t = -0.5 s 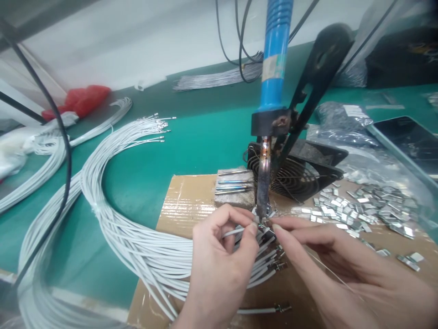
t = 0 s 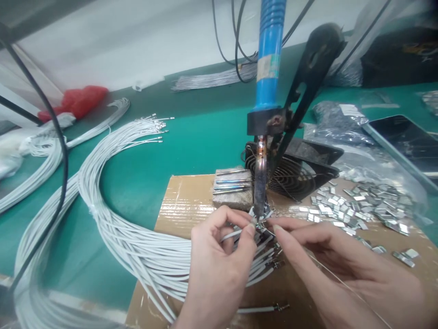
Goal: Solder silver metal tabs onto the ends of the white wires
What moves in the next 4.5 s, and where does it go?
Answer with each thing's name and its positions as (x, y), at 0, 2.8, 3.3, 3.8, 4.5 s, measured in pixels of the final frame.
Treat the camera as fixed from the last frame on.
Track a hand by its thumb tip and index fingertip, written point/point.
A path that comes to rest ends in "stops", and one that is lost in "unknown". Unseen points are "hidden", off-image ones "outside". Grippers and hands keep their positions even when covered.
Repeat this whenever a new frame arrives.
thin solder wire: (331, 273) (385, 307) hidden hidden outside
bunch of white wires with tabs: (263, 267) (241, 307) outside outside outside
white wire: hidden hidden (227, 292) (242, 308) (264, 320)
left hand: (256, 224)/(254, 235) (198, 297)/(210, 304) outside (237, 318)/outside (299, 321)/outside
right hand: (278, 232)/(282, 247) (385, 278)/(327, 280) unknown

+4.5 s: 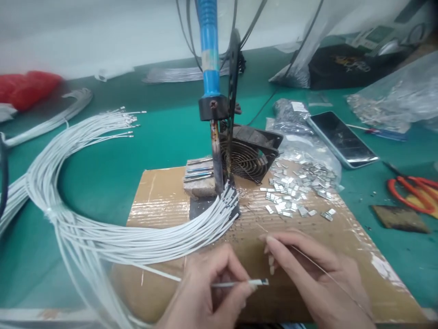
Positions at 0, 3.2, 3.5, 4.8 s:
red-handled scissors: (414, 190) (277, 289) (272, 292) (391, 179)
thin solder wire: (318, 268) hidden (320, 320) hidden
white wire: (229, 284) (220, 268) (218, 271) (214, 257)
left hand: (250, 274)/(238, 286) (242, 254)/(239, 270) (243, 261)/(239, 268) (231, 242)/(225, 265)
right hand: (265, 239)/(265, 249) (261, 280)/(292, 305) (264, 275)/(289, 304) unknown

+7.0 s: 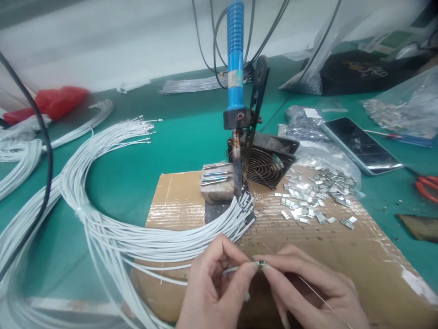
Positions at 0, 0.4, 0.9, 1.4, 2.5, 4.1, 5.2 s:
thin solder wire: (315, 292) (320, 288) (318, 282) (318, 287) (349, 265) (307, 263) hidden
white wire: (231, 270) (232, 274) (235, 277) (230, 271) (222, 253) (227, 248) (218, 227)
silver metal tab: (261, 265) (259, 268) (261, 255) (261, 257) hidden (254, 244) (243, 218)
left hand: (269, 254)/(245, 274) (266, 264)/(247, 277) (260, 254)/(252, 278) (267, 253)/(251, 261) (251, 239)/(241, 246) (249, 243)/(245, 251) (237, 222)/(235, 227)
right hand: (260, 271)/(253, 270) (261, 270)/(263, 291) (261, 263)/(263, 278) (269, 260)/(262, 271) (285, 221)/(288, 226) (258, 237)/(256, 246) unknown

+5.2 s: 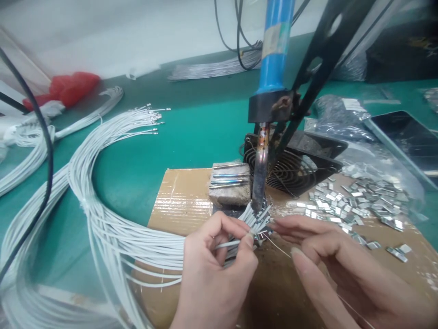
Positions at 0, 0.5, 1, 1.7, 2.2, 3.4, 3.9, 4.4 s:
white wire: (229, 244) (229, 235) (228, 227) stops
silver metal tab: (261, 237) (258, 225) (257, 219) stops
left hand: (252, 239)/(250, 247) (251, 229)/(248, 234) (254, 217)/(248, 225) (252, 215)/(248, 225) (251, 215)/(247, 224) (252, 219)/(249, 228) stops

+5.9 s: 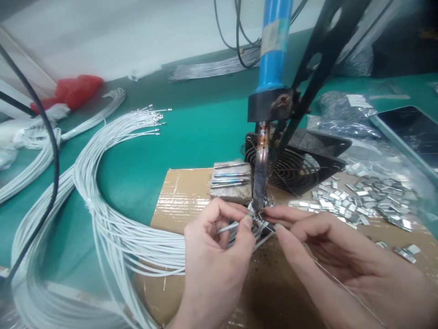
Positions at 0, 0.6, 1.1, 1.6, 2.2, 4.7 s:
thin solder wire: (330, 275) (328, 273) (329, 274) (330, 275) (329, 274) outside
right hand: (276, 228)/(288, 254) (274, 228)/(287, 252) (275, 229)/(286, 250) (274, 231)/(283, 247) (275, 232)/(277, 236) (339, 250)/(345, 258)

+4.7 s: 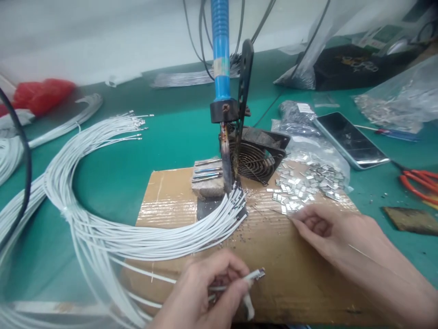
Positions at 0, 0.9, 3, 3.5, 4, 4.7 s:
thin solder wire: (357, 250) (297, 268) hidden hidden (301, 247) (293, 249)
white wire: hidden (221, 248) (220, 248) (217, 251) (212, 244) (215, 245)
silver metal tab: hidden (245, 249) hidden hidden (259, 230) (245, 238)
right hand: (294, 222)/(299, 228) (246, 245)/(244, 247) unknown

